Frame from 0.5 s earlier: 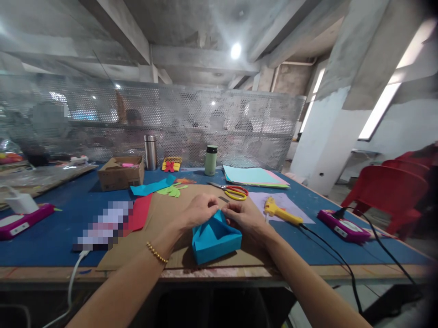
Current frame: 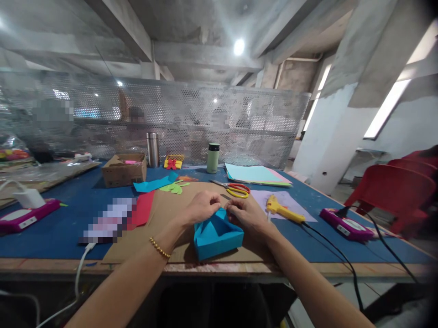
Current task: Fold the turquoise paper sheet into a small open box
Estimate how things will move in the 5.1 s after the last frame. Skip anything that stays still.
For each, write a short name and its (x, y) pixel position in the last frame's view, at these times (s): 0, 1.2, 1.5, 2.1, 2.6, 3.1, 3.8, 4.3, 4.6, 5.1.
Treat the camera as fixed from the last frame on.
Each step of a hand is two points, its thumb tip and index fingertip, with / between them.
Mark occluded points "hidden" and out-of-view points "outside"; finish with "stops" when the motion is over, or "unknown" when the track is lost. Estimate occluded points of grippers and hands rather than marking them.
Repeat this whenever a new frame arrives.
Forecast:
turquoise folded paper box: (218, 235) (222, 239) (221, 238) (222, 236) (222, 234) (223, 239) (226, 214) (223, 211) (222, 207) (222, 205)
left hand: (218, 206)/(219, 209) (220, 206)/(215, 212) (220, 207)/(215, 212) (221, 208)/(216, 214) (218, 205)/(216, 211) (221, 201)/(219, 208) (221, 196)/(211, 200) (219, 194)/(213, 196) (217, 192)/(213, 193) (215, 191)/(211, 192)
right hand: (227, 208)/(228, 214) (224, 209)/(227, 214) (223, 209)/(228, 214) (220, 207)/(229, 215) (221, 211)/(228, 216) (222, 208)/(230, 217) (238, 195)/(240, 203) unknown

